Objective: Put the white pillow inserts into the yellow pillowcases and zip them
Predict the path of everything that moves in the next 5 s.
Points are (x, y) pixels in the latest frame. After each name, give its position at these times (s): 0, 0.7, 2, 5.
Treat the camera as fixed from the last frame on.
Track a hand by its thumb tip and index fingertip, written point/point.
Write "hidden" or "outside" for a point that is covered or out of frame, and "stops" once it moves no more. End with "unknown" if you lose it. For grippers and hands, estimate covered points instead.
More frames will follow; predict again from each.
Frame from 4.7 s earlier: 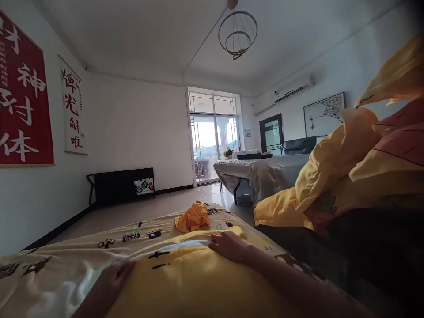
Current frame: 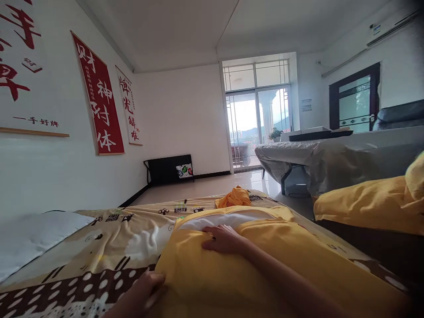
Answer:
yellow zippered pillowcase: (235, 263) (246, 260) (227, 211) (200, 243)
white pillow insert: (215, 223) (223, 224) (219, 177) (242, 308)
left hand: (164, 285)/(156, 297) (201, 246)/(201, 246) (175, 181)/(173, 180) (111, 215)/(108, 217)
right hand: (203, 245)/(202, 231) (264, 225)/(275, 232) (262, 175)/(263, 176) (297, 166)/(295, 172)

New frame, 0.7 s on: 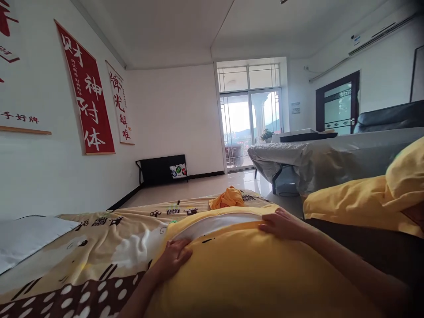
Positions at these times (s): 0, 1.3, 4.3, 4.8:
yellow zippered pillowcase: (238, 263) (219, 212) (190, 249) (193, 260)
white pillow insert: (215, 226) (212, 178) outside hidden
left hand: (192, 250)/(192, 250) (166, 182)/(164, 181) (92, 220)/(89, 223) unknown
right hand: (257, 226)/(267, 233) (254, 176)/(256, 177) (289, 167)/(286, 173) (272, 202)/(263, 198)

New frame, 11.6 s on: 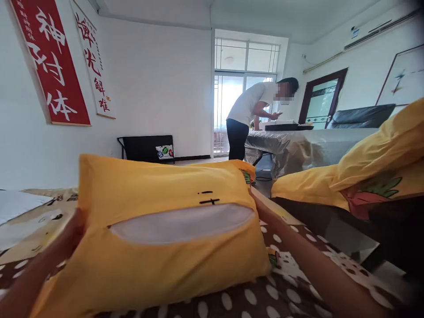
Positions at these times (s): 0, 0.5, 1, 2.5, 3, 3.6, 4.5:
yellow zippered pillowcase: (172, 247) (175, 237) (176, 235) (170, 240) (169, 238) (180, 241) (176, 227)
white pillow insert: (182, 224) (175, 201) (176, 195) (175, 201) (158, 209) (153, 213) (159, 213)
right hand: (247, 179)/(241, 187) (233, 194)/(236, 200) (215, 187)/(215, 191) (202, 207)/(210, 213) (204, 211)/(213, 217) (223, 202)/(230, 212) (220, 211)/(219, 208)

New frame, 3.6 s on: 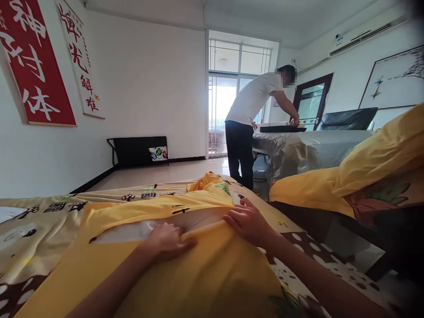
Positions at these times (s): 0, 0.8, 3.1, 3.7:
yellow zippered pillowcase: (176, 265) (171, 245) (173, 240) (173, 241)
white pillow insert: (142, 231) (151, 229) (150, 241) (151, 239)
left hand: (198, 237)/(181, 242) (213, 237)/(208, 224) (222, 205)/(222, 204) (232, 217)/(238, 209)
right hand: (225, 215)/(232, 225) (219, 222)/(218, 218) (231, 207)/(225, 198) (232, 207)/(225, 202)

